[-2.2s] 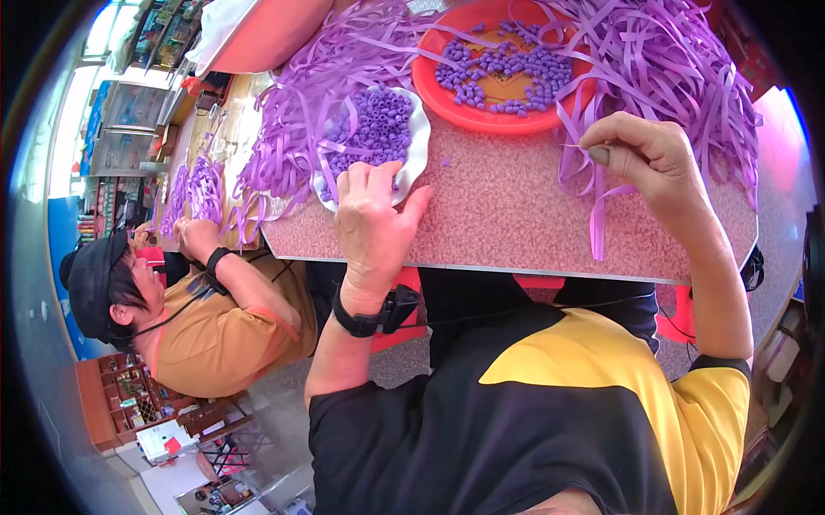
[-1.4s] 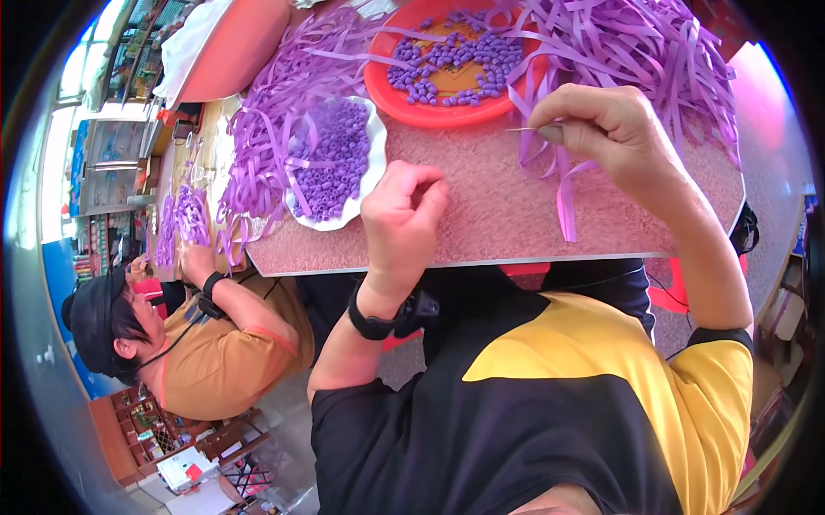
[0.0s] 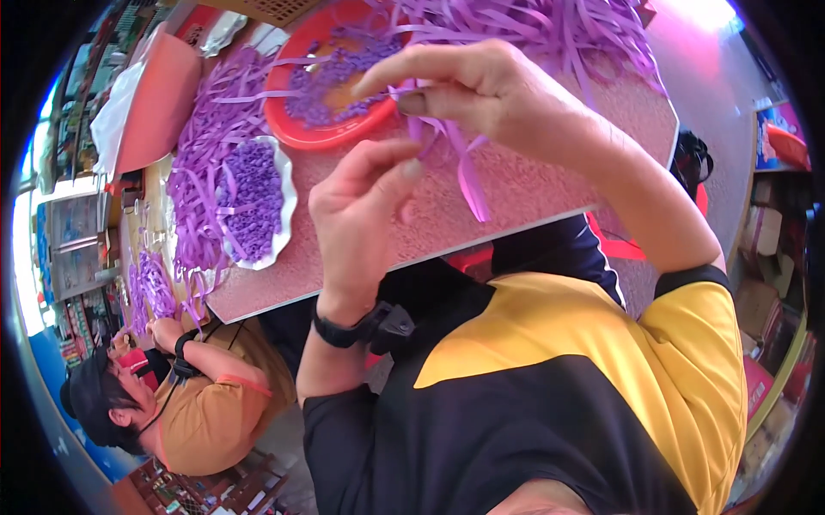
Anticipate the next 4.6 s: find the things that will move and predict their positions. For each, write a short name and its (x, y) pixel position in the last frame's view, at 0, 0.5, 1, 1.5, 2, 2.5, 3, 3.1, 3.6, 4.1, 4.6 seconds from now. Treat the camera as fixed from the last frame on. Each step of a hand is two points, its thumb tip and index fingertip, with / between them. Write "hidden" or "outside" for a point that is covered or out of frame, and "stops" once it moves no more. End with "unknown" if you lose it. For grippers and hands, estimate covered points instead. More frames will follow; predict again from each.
purple ribbon strip: (464, 167) (464, 150) (407, 119) (411, 113) (407, 112) (409, 119) (404, 129) (406, 140) (405, 122) (413, 122) (416, 127)
left hand: (406, 166)/(409, 148) (468, 187)/(482, 176) (380, 131)/(384, 119) (387, 129)/(390, 120) (392, 128)/(398, 120) (383, 123)/(395, 113) (374, 142)/(378, 142) (372, 152)/(373, 147) (374, 138)/(380, 139) (380, 134)/(389, 132) (399, 148)/(402, 143)
right hand: (410, 107)/(377, 97) (426, 63)/(409, 68) (422, 92)/(406, 89) (425, 92)/(414, 86) (429, 112)/(421, 107) (433, 110)/(424, 99) (434, 119)/(425, 109) (436, 129)/(426, 117) (451, 109)/(429, 100) (432, 99)/(421, 90) (443, 90)/(430, 82)

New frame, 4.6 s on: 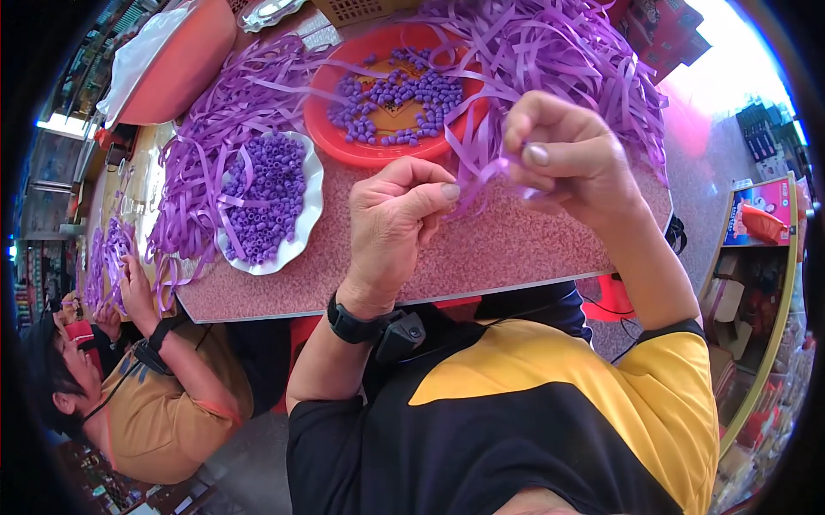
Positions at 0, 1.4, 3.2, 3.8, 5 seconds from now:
thin metal needle: hidden (457, 166) (454, 165) (441, 181) hidden
purple ribbon strip: (487, 175) (485, 210) (485, 201) (477, 202) (467, 149)
small purple bead: hidden (443, 177) hidden (450, 179) (422, 115)
left hand: (449, 186)/(450, 182) (431, 180)/(436, 173) (422, 177)/(426, 177) (433, 180)/(435, 175) (397, 122)/(415, 136)
right hand: (532, 154)/(517, 140) (493, 170)/(481, 154) (500, 157)/(492, 139) (495, 174)/(481, 164) (666, 59)/(642, 55)

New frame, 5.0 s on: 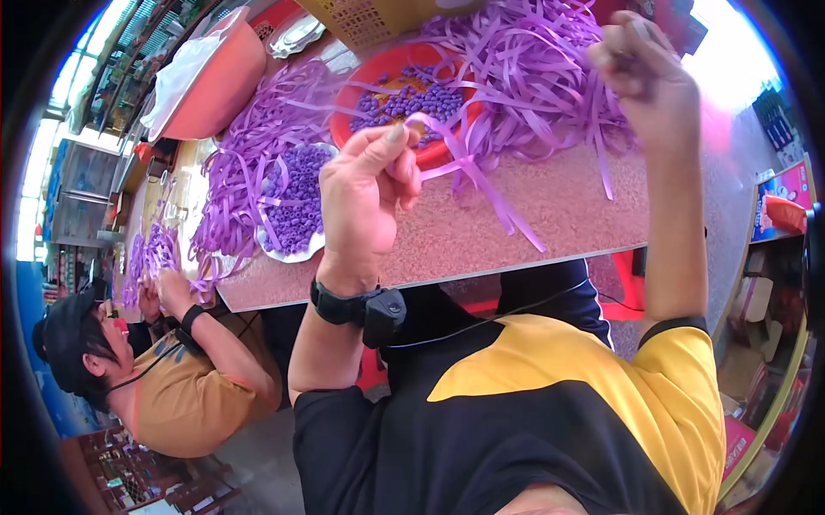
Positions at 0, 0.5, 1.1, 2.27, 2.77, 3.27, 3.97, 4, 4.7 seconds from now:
thin metal needle: hidden hidden hidden (490, 112) (479, 118) (468, 128) (386, 205) (387, 202) (407, 190)
purple ribbon strip: (451, 144) (323, 100) hidden hidden hidden hidden hidden hidden hidden
small purple bead: hidden hidden hidden hidden hidden hidden (315, 229) (324, 224) (389, 195)
left hand: (392, 128)/(410, 138) (244, 18)/(246, 26) (224, 27)/(222, 28) (307, 255)/(293, 241) (323, 257)/(310, 239) (316, 254)/(312, 240) (309, 234)/(309, 216) (317, 231)/(321, 210) (378, 201)/(390, 178)
right hand: (607, 34)/(586, 36) (533, 80)/(520, 82) (535, 90)/(524, 84) (518, 125)/(502, 113) (505, 128)/(494, 118) (491, 133)/(474, 125) (420, 194)/(403, 190) (419, 196)/(403, 192) (432, 187)/(420, 181)

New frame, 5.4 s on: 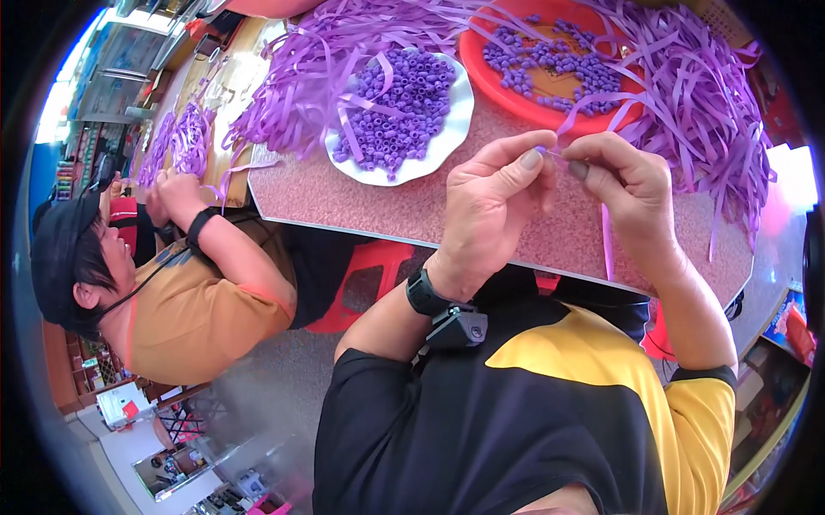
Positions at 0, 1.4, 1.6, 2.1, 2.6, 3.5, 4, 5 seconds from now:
thin metal needle: (556, 153) hidden hidden hidden hidden (544, 141) (565, 124) (561, 145)
small purple bead: (540, 151) hidden hidden hidden hidden (548, 340) (539, 124) (561, 146)
left hand: (526, 154)/(548, 135) (545, 145)/(563, 137) (524, 294)/(529, 285) (528, 295)/(529, 284) (523, 289)/(521, 279) (542, 341)/(545, 331) (520, 126)/(536, 111) (554, 149)/(558, 130)
right hand: (581, 168)/(571, 155) (598, 137)/(588, 126) (617, 104)/(607, 100) (610, 115)/(600, 106) (594, 123)/(588, 126) (586, 153)/(568, 141) (605, 146)/(594, 131) (589, 158)/(575, 143)

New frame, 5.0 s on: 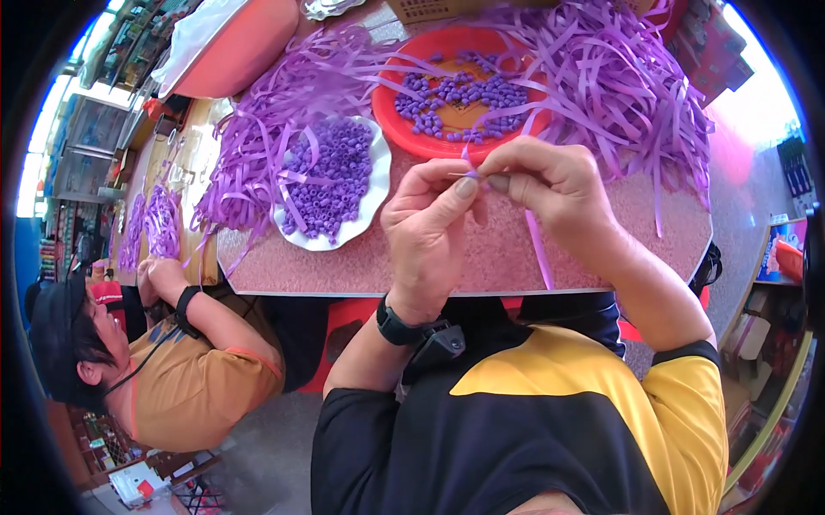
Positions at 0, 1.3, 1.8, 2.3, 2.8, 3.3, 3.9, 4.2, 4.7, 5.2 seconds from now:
thin metal needle: (474, 174) (447, 199) (448, 196) (467, 187) (525, 143) (514, 160) (502, 177) (502, 182) (501, 187) hidden
purple ribbon strip: (538, 247) (538, 247) (538, 247) (538, 247) (538, 247) (544, 203) (505, 189) (505, 193) (504, 188) (514, 175)
small purple bead: (473, 175) (436, 202) (438, 200) (444, 187) hidden hidden hidden hidden hidden (495, 191)
left hand: (467, 180)/(469, 161) (430, 207)/(433, 188) (429, 205)/(434, 185) (429, 193)/(440, 177) (523, 289)/(551, 273) (528, 262)/(539, 257) (484, 183)/(492, 175) (489, 188)/(494, 181) (492, 193)/(493, 184) (481, 194)/(482, 191)
right hand: (505, 179)/(487, 168) (497, 202)/(466, 190) (499, 198)/(470, 188) (492, 189)/(454, 171) (531, 144)/(514, 136) (540, 163)/(523, 155) (534, 177)/(518, 168) (533, 182)/(515, 173) (537, 186)/(518, 176) (542, 180)/(528, 160)

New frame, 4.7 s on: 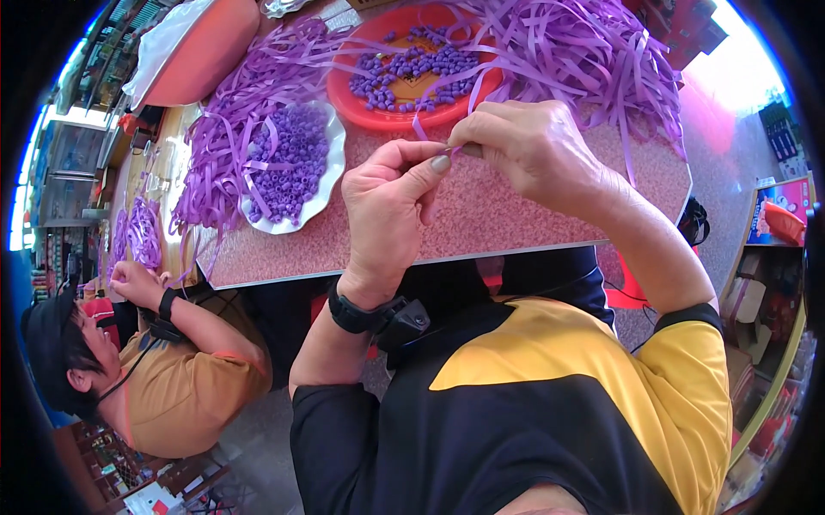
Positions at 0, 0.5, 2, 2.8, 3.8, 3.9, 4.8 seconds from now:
thin metal needle: (451, 149) hidden hidden hidden hidden hidden (416, 196)
purple ribbon strip: (456, 152) (467, 138) (451, 96) (402, 5) hidden hidden hidden
left hand: (442, 156)/(444, 148) (432, 159)/(433, 156) (368, 71)/(384, 79) outside (278, 150)/(277, 140) (277, 170)/(275, 161) (325, 223)/(312, 216)
right hand: (489, 144)/(467, 136) (494, 139)/(476, 119) (595, 103)/(581, 98) (544, 51)/(530, 48) (552, 79)/(535, 69) (549, 81)/(533, 71) (450, 187)/(432, 179)

